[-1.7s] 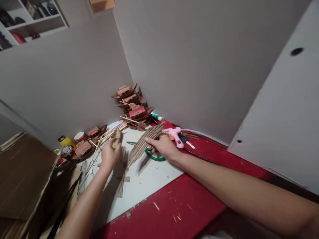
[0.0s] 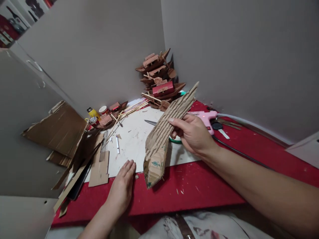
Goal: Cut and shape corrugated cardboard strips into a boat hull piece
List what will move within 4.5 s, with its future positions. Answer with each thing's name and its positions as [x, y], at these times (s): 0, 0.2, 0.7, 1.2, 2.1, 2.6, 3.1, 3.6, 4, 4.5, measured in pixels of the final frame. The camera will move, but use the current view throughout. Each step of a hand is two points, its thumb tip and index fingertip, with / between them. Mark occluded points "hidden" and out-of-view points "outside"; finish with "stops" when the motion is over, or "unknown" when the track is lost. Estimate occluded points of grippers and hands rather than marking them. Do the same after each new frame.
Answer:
pointed corrugated cardboard strip: [168, 123] [171, 123] [173, 124] [158, 138] [138, 148] [136, 148] [141, 150] [141, 150] [139, 147] [140, 142]
cardboard boat hull: [155, 167] [155, 167] [155, 167] [147, 171] [141, 154] [135, 151] [140, 151] [141, 149] [139, 148] [140, 143]
left hand: [131, 177]/[137, 164] [124, 199]/[129, 184] [105, 205]/[102, 204] [146, 154]/[147, 156] [132, 143]/[137, 142] [136, 150]/[135, 140] [140, 157]/[138, 141] [141, 145]/[143, 142] [143, 149]/[145, 145] [143, 148]/[145, 146]
right hand: [167, 121]/[169, 123] [167, 122]/[170, 124] [167, 121]/[171, 125] [159, 130]/[160, 127] [140, 135]/[144, 137] [136, 126]/[138, 115] [137, 131]/[135, 129] [139, 130]/[136, 131] [138, 125]/[136, 125] [139, 125]/[137, 123]

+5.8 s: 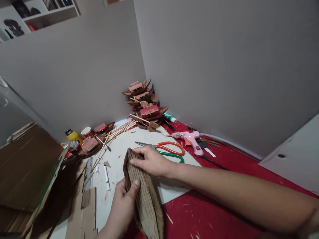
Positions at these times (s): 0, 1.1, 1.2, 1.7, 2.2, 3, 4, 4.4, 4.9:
pointed corrugated cardboard strip: [144, 198] [146, 184] [146, 186] [145, 186] [147, 188] [138, 169] [126, 149] [132, 155] [155, 185]
cardboard boat hull: [148, 198] [151, 183] [151, 185] [150, 185] [152, 187] [142, 170] [127, 144] [131, 149] [151, 191]
left hand: [141, 179]/[142, 176] [142, 156]/[141, 156] [142, 157]/[141, 156] [142, 158]/[141, 157] [139, 154]/[138, 150] [132, 150]/[137, 150] [120, 150]/[116, 148] [123, 154]/[121, 150] [140, 168]/[140, 160]
right hand: [132, 163]/[129, 165] [139, 149]/[139, 149] [140, 149]/[138, 150] [139, 150]/[136, 150] [140, 151]/[137, 151] [142, 142]/[140, 142] [141, 144]/[143, 140] [138, 138]/[139, 126] [136, 157]/[135, 157]

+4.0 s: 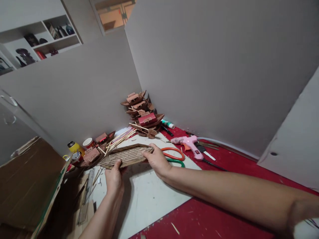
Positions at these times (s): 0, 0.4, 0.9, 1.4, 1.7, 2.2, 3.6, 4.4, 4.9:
pointed corrugated cardboard strip: [127, 158] [133, 163] [157, 193] [148, 194] [146, 192] [148, 194] [152, 194] [136, 184] [138, 207]
cardboard boat hull: [128, 152] [132, 157] [154, 200] [144, 197] [143, 196] [145, 198] [148, 198] [133, 200] [125, 205]
left hand: [121, 159]/[118, 157] [124, 162]/[122, 159] [142, 176]/[141, 168] [137, 165]/[138, 163] [136, 165]/[137, 162] [136, 165]/[138, 164] [139, 166]/[139, 163] [128, 161]/[133, 171] [136, 164]/[135, 169]
right hand: [142, 151]/[143, 148] [137, 146]/[138, 134] [137, 165]/[136, 165] [137, 162]/[138, 160] [137, 162]/[137, 162] [137, 164]/[138, 163] [136, 161]/[129, 155] [136, 141]/[140, 138] [132, 152]/[132, 151]

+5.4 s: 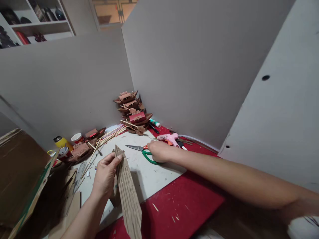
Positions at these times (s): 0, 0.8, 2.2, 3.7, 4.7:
pointed corrugated cardboard strip: [128, 196] [123, 189] [135, 182] stops
green and orange handled scissors: [146, 152] [139, 162] [147, 161] [147, 162] [155, 151]
left hand: [123, 156]/[121, 154] [107, 152]/[103, 150] [121, 151]/[115, 148] [116, 149]/[112, 150] [125, 149]/[123, 151]
right hand: [155, 156]/[150, 152] [135, 169]/[137, 162] [143, 175]/[141, 168] [141, 177]/[147, 170] [143, 159]/[153, 158]

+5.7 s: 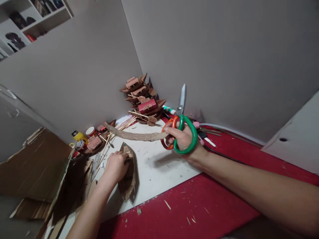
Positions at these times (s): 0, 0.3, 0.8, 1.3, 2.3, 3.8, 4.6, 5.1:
pointed corrugated cardboard strip: [136, 136] [129, 148] [128, 152] [127, 154] [129, 159] [129, 154] [112, 156] [79, 153]
cardboard boat hull: [128, 175] [128, 179] [128, 179] [126, 179] [129, 183] [123, 185] stops
green and orange handled scissors: [180, 125] [176, 127] [175, 128] [175, 127] [175, 128] [179, 126] [171, 153] [158, 158]
left hand: [128, 163]/[131, 162] [123, 165]/[128, 164] [121, 165]/[132, 158] [121, 163]/[126, 161] [123, 176]/[134, 170] [120, 199]/[118, 209] [146, 159]/[143, 163] [121, 150]/[116, 159]
right hand: [164, 127]/[168, 127] [159, 132]/[164, 131] [159, 134]/[163, 133] [160, 134]/[163, 134] [160, 136]/[162, 136] [161, 134]/[164, 134] [155, 165]/[158, 165] [150, 169]/[156, 168]

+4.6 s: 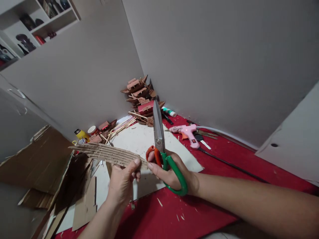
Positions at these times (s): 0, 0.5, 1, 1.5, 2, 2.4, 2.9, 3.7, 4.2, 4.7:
pointed corrugated cardboard strip: [109, 154] [79, 150] [63, 149] [71, 146] [74, 146] [76, 147] [85, 148] [113, 150] [122, 152] [127, 152]
green and orange handled scissors: [162, 153] [151, 157] [141, 167] [142, 169] [146, 167] [146, 166] [147, 164] [153, 147] [150, 153] [154, 150]
left hand: [139, 158]/[137, 161] [117, 148]/[112, 156] [104, 145]/[100, 153] [106, 147]/[102, 159] [106, 148]/[104, 158] [105, 147]/[104, 158] [112, 149]/[109, 158] [131, 154]/[135, 157] [142, 159]/[145, 165] [128, 150]/[130, 150]
right hand: [147, 164]/[150, 163] [143, 167]/[149, 166] [140, 182]/[142, 173] [141, 185]/[143, 178] [143, 183]/[150, 174] [142, 178]/[153, 174] [143, 175]/[153, 172] [146, 153]/[152, 160] [139, 164]/[146, 166] [143, 160]/[150, 161]

